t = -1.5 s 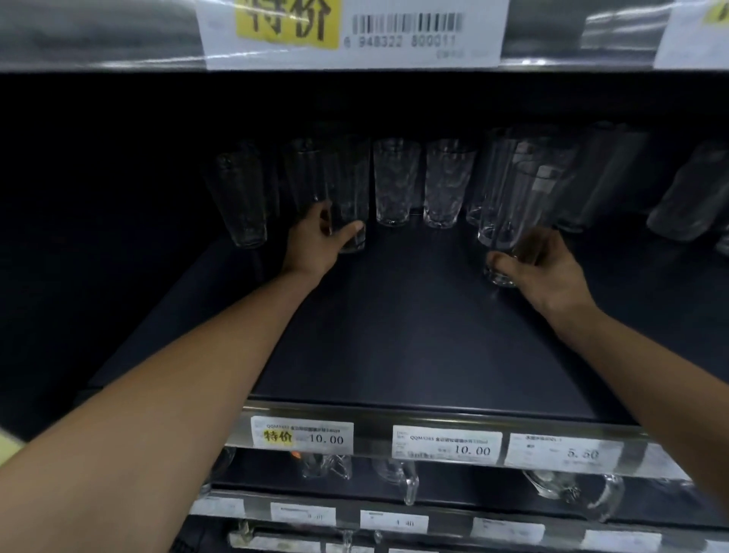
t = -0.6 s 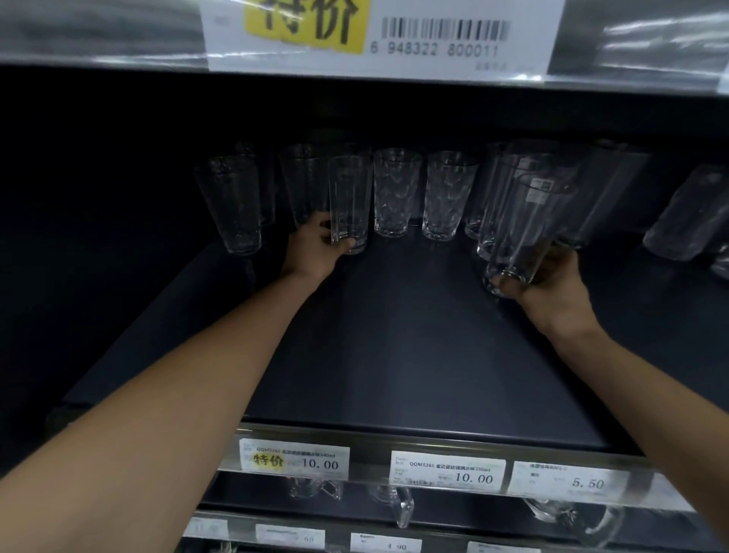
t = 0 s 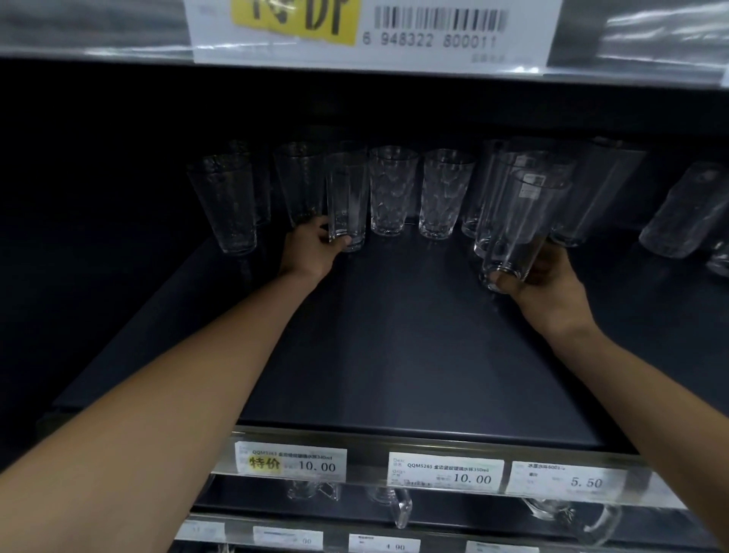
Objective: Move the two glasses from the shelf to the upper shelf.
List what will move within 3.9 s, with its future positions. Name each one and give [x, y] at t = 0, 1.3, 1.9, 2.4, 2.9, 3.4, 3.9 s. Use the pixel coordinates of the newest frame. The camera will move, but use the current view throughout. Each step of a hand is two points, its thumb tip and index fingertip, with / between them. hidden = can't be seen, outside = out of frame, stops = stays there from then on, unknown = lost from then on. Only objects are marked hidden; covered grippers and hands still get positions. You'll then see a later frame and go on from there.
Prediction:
left hand: [347, 238]/[334, 222] [330, 268]/[331, 257] [634, 470]/[668, 483] outside outside outside outside
right hand: [493, 273]/[525, 245] [504, 282]/[523, 269] outside unknown

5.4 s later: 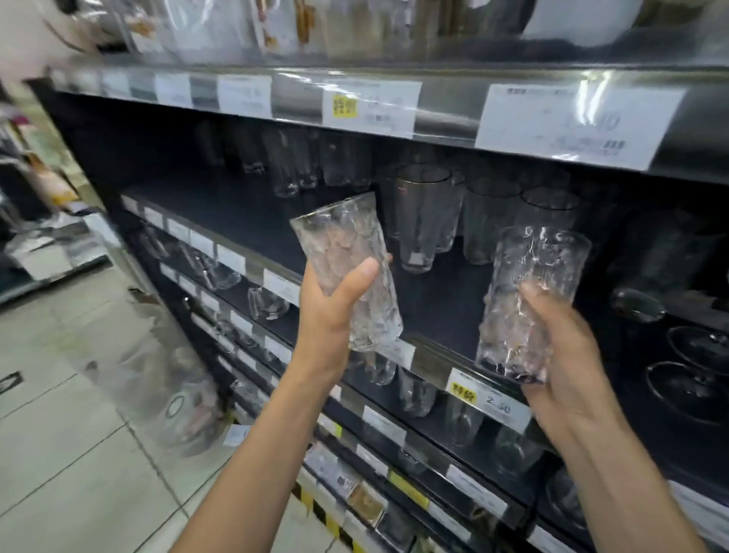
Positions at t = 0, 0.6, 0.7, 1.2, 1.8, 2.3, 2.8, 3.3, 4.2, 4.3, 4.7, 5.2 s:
dimpled glass tumbler: [349, 271] [10, 372] outside outside [45, 210] [150, 161] [206, 168] [210, 169] [235, 153] [236, 152] [237, 150] [242, 150]
dimpled glass tumbler: [530, 303] [166, 312] [120, 313] [56, 288] [113, 197] [183, 166] [213, 172] [226, 172] [254, 157] stops
left hand: [362, 267]/[345, 241] outside/[44, 324] outside/[3, 325] outside [33, 180]/[64, 194] [149, 155]/[169, 155] [207, 174]/[225, 167] [210, 188]/[221, 171] [238, 166]/[237, 164] [240, 165]/[238, 164] [243, 164]/[238, 174] [244, 161]/[248, 173]
right hand: [508, 288]/[487, 277] [113, 295]/[159, 293] [71, 296]/[122, 296] [12, 269]/[65, 280] [89, 178]/[121, 195] [166, 152]/[199, 159] [207, 174]/[223, 167] [218, 194]/[242, 187] [252, 176]/[267, 180] [253, 175]/[268, 178] [258, 175]/[269, 179] [261, 176]/[268, 184]

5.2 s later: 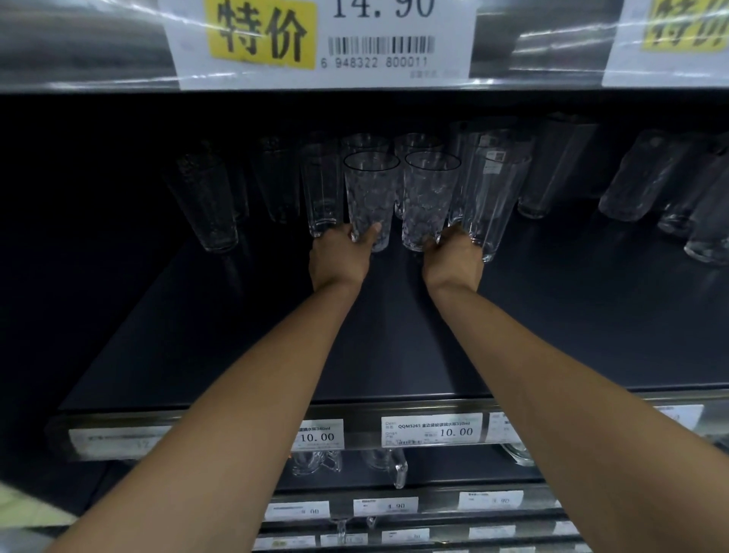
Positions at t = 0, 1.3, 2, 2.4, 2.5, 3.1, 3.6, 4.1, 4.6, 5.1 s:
left hand: [377, 219]/[364, 239] [377, 215]/[359, 245] [376, 218]/[360, 246] [358, 247]/[365, 246] [360, 262]/[373, 258] [560, 361]/[583, 368] outside outside outside outside
right hand: [434, 237]/[440, 246] [436, 234]/[433, 250] [429, 239]/[430, 251] [431, 253]/[430, 258] [431, 261]/[424, 268] outside outside outside outside outside

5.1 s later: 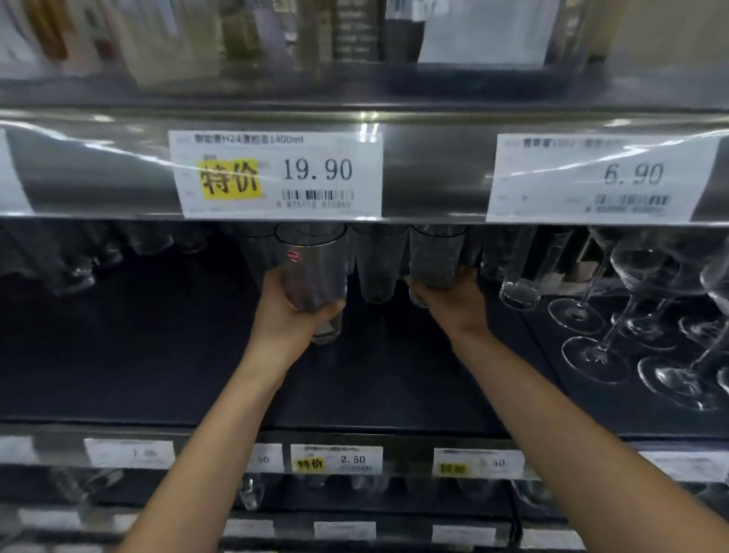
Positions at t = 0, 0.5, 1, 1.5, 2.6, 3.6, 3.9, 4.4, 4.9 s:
tall textured glass with red sticker: [314, 280] [322, 292] [131, 502] hidden outside outside outside outside outside
dimpled glass tumbler: [434, 262] [452, 282] [363, 395] outside outside outside outside outside outside
left hand: [341, 303]/[301, 269] [361, 308]/[315, 281] [181, 463]/[121, 440] unknown
right hand: [408, 276]/[443, 268] [426, 294]/[435, 288] [339, 410]/[305, 388] outside outside outside outside outside outside/[10, 269]

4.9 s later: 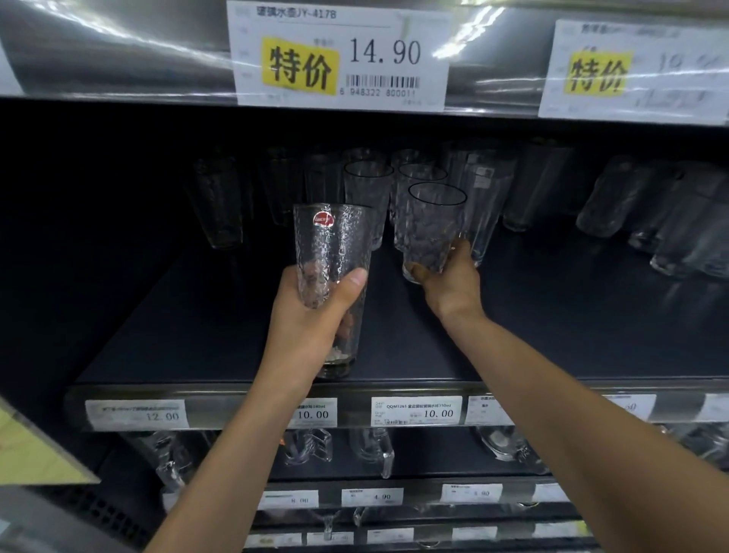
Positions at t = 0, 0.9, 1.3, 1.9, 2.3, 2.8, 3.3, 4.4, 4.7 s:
tall textured glass with red sticker: [333, 287] [337, 288] [339, 288] [488, 291] [599, 274] [573, 227] [546, 200] [552, 203] [552, 202]
left hand: [364, 268]/[340, 265] [365, 276]/[342, 264] [369, 270]/[343, 257] [517, 310]/[472, 267] [654, 306]/[569, 261] [602, 250]/[555, 224] [559, 230]/[531, 222] stops
right hand: [409, 265]/[444, 240] [412, 263]/[441, 242] [416, 263]/[443, 245] [586, 310]/[578, 296] [663, 313]/[638, 287] [660, 312]/[633, 285] stops

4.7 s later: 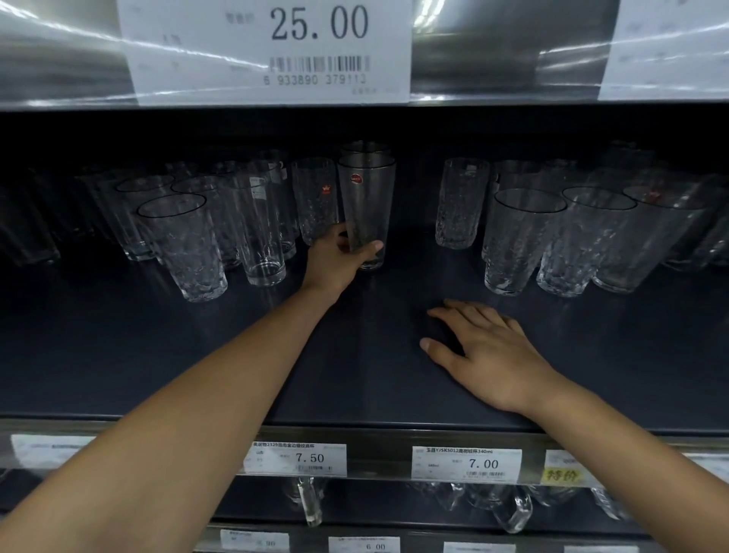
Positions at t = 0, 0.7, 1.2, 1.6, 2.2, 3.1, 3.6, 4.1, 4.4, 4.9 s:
hammered glass tumbler: [521, 241] [521, 241] [521, 241] [521, 241] [521, 241] [515, 238] [592, 294] outside hidden outside
hammered glass tumbler: [645, 242] [645, 242] [645, 242] [645, 242] [645, 242] [647, 238] outside [550, 450] outside outside
left hand: [378, 244]/[359, 233] [376, 242]/[358, 231] [368, 239]/[351, 249] [437, 320]/[440, 326] [556, 292]/[531, 298] [548, 262]/[476, 234] [613, 321]/[607, 308] outside/[253, 505] unknown
right hand: [423, 337]/[425, 303] [423, 336]/[425, 302] [426, 338]/[431, 310] [570, 350]/[575, 361] [704, 296]/[699, 312] [617, 265]/[634, 246] outside/[714, 301] [518, 506]/[405, 439] outside outside

